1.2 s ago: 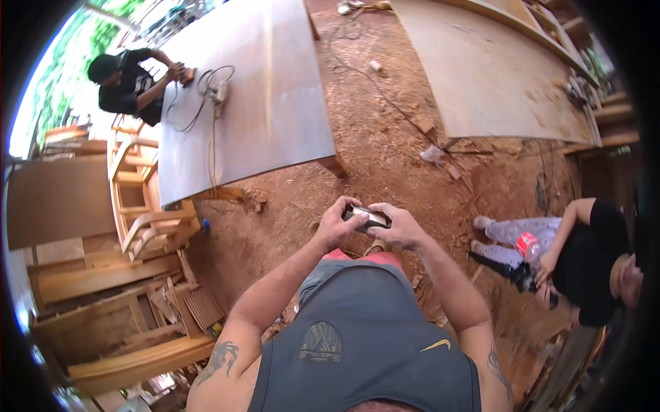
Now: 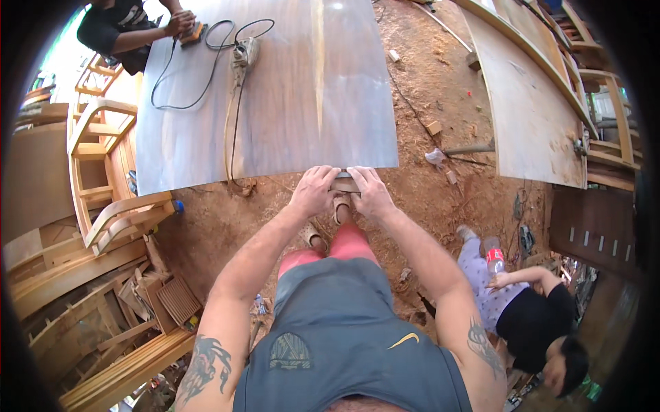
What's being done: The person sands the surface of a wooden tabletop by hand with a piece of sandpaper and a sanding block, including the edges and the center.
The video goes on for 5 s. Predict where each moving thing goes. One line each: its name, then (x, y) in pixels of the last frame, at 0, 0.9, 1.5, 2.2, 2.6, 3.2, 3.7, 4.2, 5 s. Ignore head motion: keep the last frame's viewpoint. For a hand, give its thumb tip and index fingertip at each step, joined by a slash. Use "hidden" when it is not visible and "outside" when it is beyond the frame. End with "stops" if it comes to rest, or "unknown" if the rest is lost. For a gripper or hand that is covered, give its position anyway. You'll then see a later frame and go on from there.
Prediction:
sanding block wrapped in sandpaper: (343, 180) (322, 132) (321, 160) (318, 186) (313, 94) (297, 90) (280, 79) (282, 122) (280, 81)
left hand: (337, 191)/(339, 168) (313, 137)/(316, 121) (307, 156)/(312, 136) (303, 187)/(308, 165) (295, 104)/(302, 87) (284, 101)/(290, 83) (271, 90)/(275, 73) (267, 133)/(269, 108) (269, 91)/(271, 71)
right hand: (351, 191)/(348, 166) (335, 136)/(327, 116) (332, 155)/(324, 137) (329, 184)/(321, 168) (321, 107)/(313, 88) (309, 101)/(299, 85) (297, 89)/(286, 75) (294, 126)/(279, 120) (292, 88)/(280, 72)

